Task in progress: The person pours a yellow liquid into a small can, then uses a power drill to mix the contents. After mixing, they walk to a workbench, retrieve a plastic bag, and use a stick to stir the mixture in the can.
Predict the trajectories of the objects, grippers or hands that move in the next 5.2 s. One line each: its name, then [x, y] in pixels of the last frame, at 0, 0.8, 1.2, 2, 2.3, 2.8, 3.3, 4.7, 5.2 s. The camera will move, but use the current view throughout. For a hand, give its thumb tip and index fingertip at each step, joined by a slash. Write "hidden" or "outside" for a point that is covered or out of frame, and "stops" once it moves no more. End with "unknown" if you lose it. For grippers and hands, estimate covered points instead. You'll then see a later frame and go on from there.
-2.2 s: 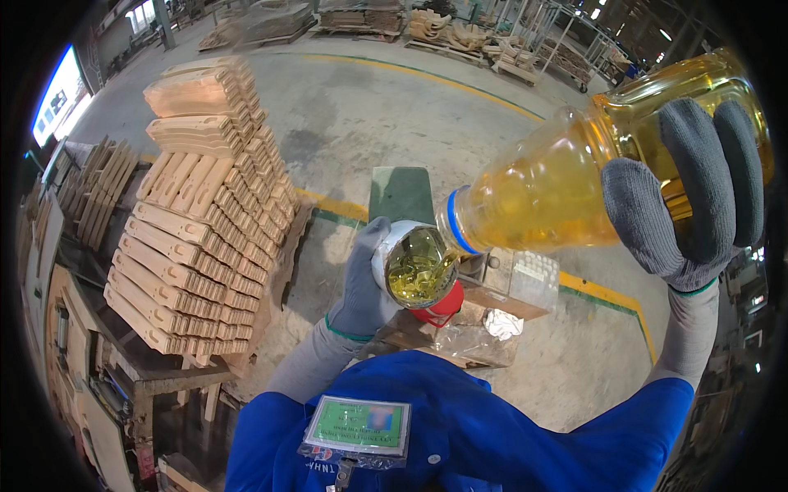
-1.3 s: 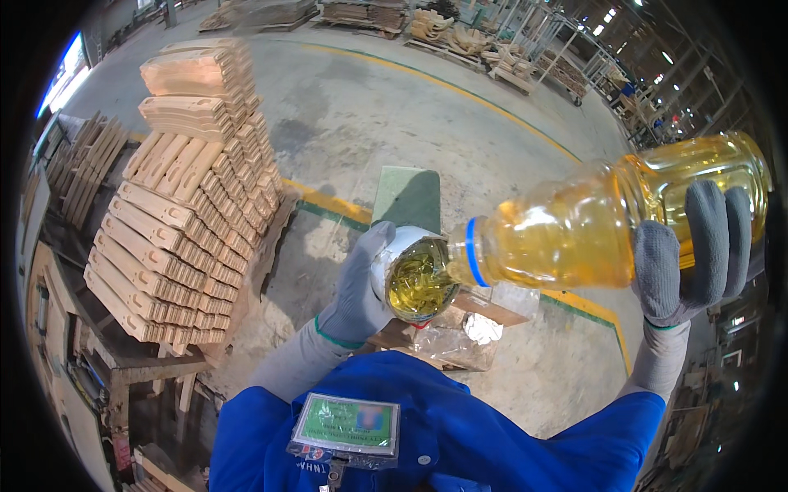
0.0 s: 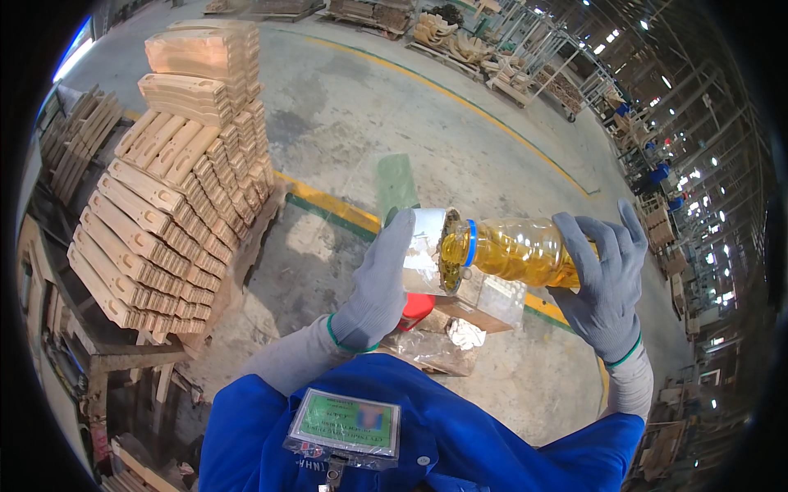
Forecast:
plastic bottle of yellow liquid: [529, 252] [494, 286] [491, 220] [445, 258] hidden hidden hidden hidden hidden
small metal can: [430, 251] [431, 252] [379, 254] [306, 399] [283, 479] outside [224, 455] [230, 422] [230, 422]
green rectangular sheet: [396, 187] [412, 198] [341, 223] [266, 404] [256, 476] [264, 491] [249, 457] [250, 413] hidden
silver pneumatic drill: hidden hidden hidden [192, 394] [192, 394] [192, 394] [192, 394] [203, 406] [205, 410]
left hand: [396, 225]/[419, 215] [406, 228]/[434, 226] [345, 246]/[367, 233] [309, 395]/[287, 381] [282, 470]/[262, 461] outside [251, 461]/[248, 458] [251, 416]/[252, 415] [215, 461]/[217, 459]
right hand: [556, 277]/[560, 219] [531, 322]/[483, 275] [493, 235]/[489, 203] [440, 235]/[442, 216] [375, 291]/[367, 272] [279, 398]/[266, 390] [221, 372]/[220, 371] [213, 404]/[211, 398] [212, 405]/[212, 401]

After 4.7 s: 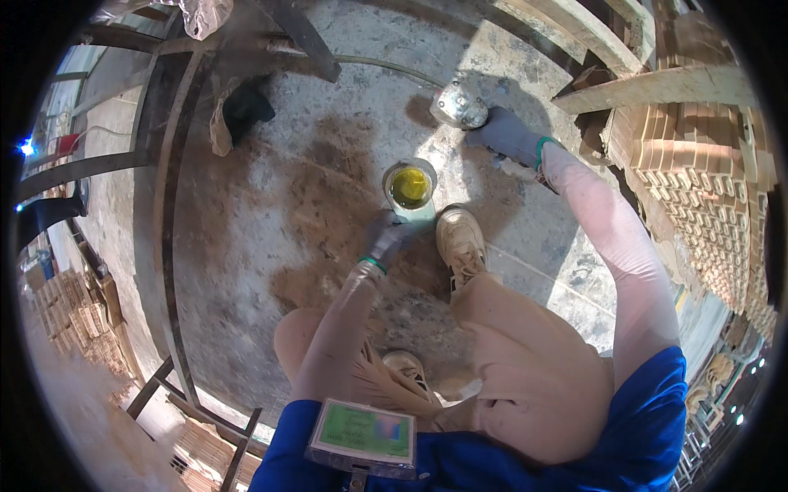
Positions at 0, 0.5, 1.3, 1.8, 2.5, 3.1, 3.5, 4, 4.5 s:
silver pneumatic drill: [459, 107] [439, 105] [449, 108] [446, 110] [462, 161] [508, 291] [505, 282] [499, 280] [480, 261]
metal mixing rod: hidden hidden [333, 225] [425, 228] [437, 208] [431, 206] [435, 206] [430, 206] [428, 211]
left hand: [410, 223]/[411, 222] [262, 114]/[270, 121] [331, 198]/[345, 198] [399, 256]/[403, 248] [454, 211]/[460, 209] [436, 215]/[450, 211] [441, 216]/[453, 213] [437, 219]/[450, 216] [431, 223]/[450, 217]
right hand: [465, 139]/[472, 133] [458, 135]/[460, 129] [464, 137]/[469, 132] [461, 140]/[463, 130] [474, 186]/[473, 160] [536, 289]/[521, 253] [531, 280]/[518, 246] [529, 277]/[517, 245] [517, 261]/[507, 233]

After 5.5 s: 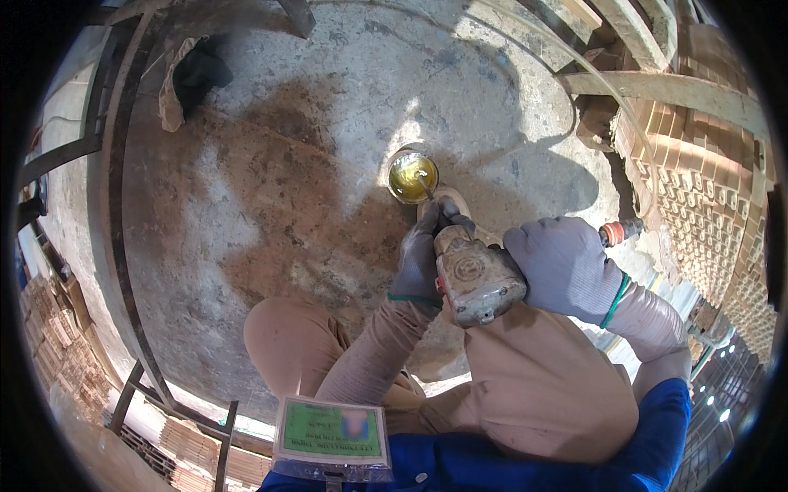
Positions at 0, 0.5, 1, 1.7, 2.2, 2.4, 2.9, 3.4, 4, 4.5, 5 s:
silver pneumatic drill: [478, 278] [449, 290] [464, 295] [463, 284] [460, 290] [462, 288] [473, 281] [459, 276] [469, 293] [468, 290] [463, 281]
metal mixing rod: [426, 191] [410, 199] [418, 204] [422, 194] [416, 199] [416, 198] [426, 192] [416, 189] [418, 202] [420, 200] [416, 189]
left hand: [432, 204]/[448, 208] [412, 209]/[423, 216] [422, 215]/[434, 225] [424, 203]/[437, 208] [419, 209]/[429, 219] [416, 206]/[431, 209] [427, 202]/[439, 206] [417, 199]/[429, 201] [422, 216]/[440, 215] [422, 211]/[436, 210] [419, 203]/[432, 206]
right hand: [525, 271]/[527, 252] [502, 277]/[500, 256] [514, 291]/[514, 262] [514, 278]/[513, 254] [514, 290]/[512, 261] [516, 287]/[513, 259] [526, 279]/[522, 252] [510, 271]/[508, 246] [521, 293]/[517, 264] [520, 286]/[516, 258] [511, 276]/[508, 247]

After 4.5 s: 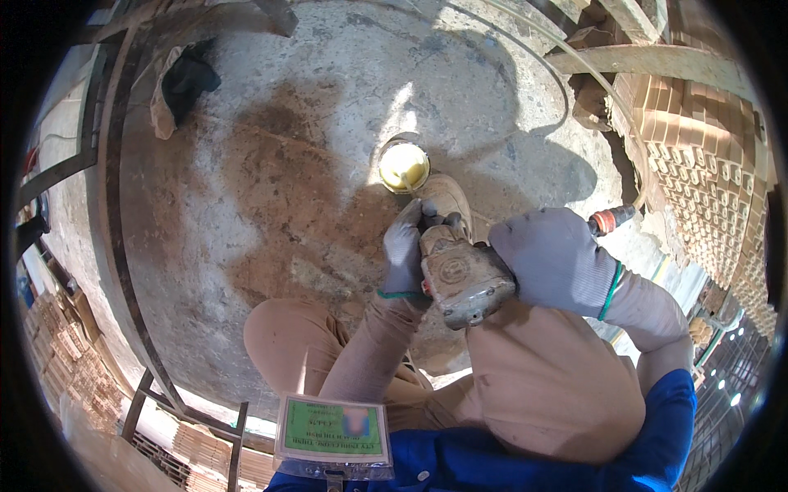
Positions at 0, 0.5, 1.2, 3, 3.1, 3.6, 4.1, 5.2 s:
right hand: [520, 271]/[514, 242] [509, 261]/[504, 230] [515, 277]/[509, 245] [506, 265]/[502, 239] [505, 262]/[501, 237] [524, 265]/[519, 235] [504, 263]/[497, 236] [510, 266]/[504, 238]

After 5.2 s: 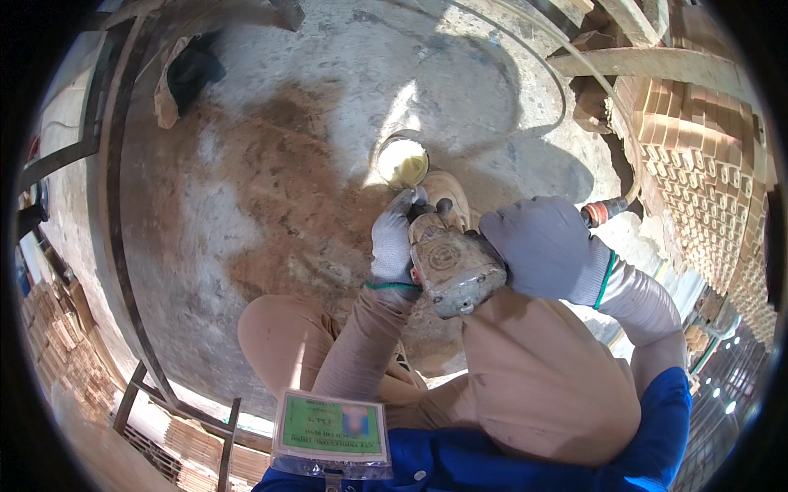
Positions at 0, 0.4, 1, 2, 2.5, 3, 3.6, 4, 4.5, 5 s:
silver pneumatic drill: [456, 267] [470, 265] [452, 271] [463, 265] [457, 275] [467, 272] [472, 261] [471, 274] [463, 276] [472, 266]
left hand: [409, 193]/[422, 195] [420, 190]/[433, 193] [408, 195]/[422, 197] [415, 186]/[426, 191] [412, 196]/[422, 199] [416, 193]/[427, 199] [422, 184]/[438, 189] [417, 195]/[433, 198] [416, 200]/[426, 204] [423, 189]/[438, 195]
right hand: [507, 263]/[501, 234] [524, 261]/[518, 234] [509, 259]/[501, 233] [520, 261]/[515, 234] [516, 271]/[508, 243] [518, 266]/[511, 238] [519, 263]/[520, 234] [523, 274]/[518, 245] [515, 271]/[511, 248] [525, 264]/[522, 237]

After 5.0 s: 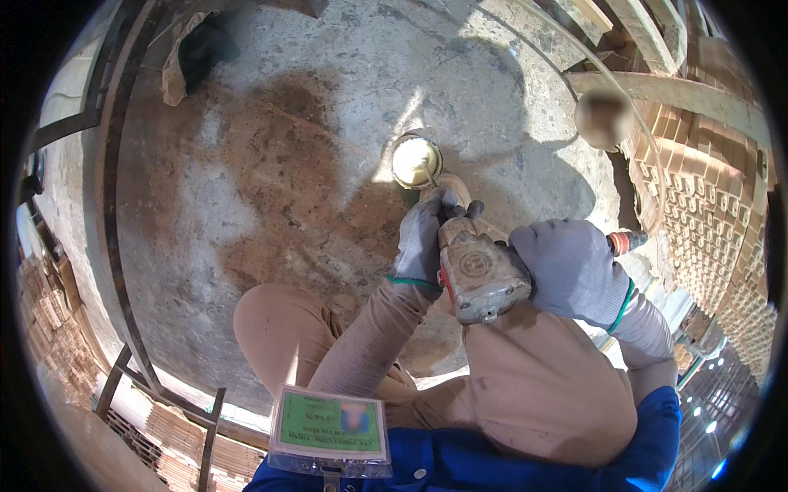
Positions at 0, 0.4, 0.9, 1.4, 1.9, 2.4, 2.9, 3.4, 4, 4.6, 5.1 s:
silver pneumatic drill: [483, 272] [475, 271] [465, 275] [464, 286] [484, 280] [478, 276] [479, 281] [493, 289] [496, 278] [497, 280] [487, 279]
metal mixing rod: [430, 177] [425, 175] [418, 180] [415, 186] [428, 182] [426, 178] [422, 184] [429, 185] [428, 174] [432, 170] [428, 166]
left hand: [438, 191]/[452, 198] [429, 186]/[442, 193] [421, 188]/[432, 192] [419, 189]/[426, 192] [434, 191]/[445, 196] [431, 184]/[441, 189] [433, 191]/[443, 196] [444, 206]/[459, 208] [442, 196]/[463, 196] [440, 200]/[461, 194] [442, 192]/[459, 187]
right hand: [534, 274]/[533, 248] [531, 272]/[526, 245] [518, 276]/[515, 249] [518, 286]/[513, 257] [532, 280]/[533, 258] [531, 281]/[525, 249] [528, 288]/[524, 255] [543, 298]/[529, 251] [549, 266]/[537, 237] [554, 263]/[551, 244] [545, 260]/[539, 237]

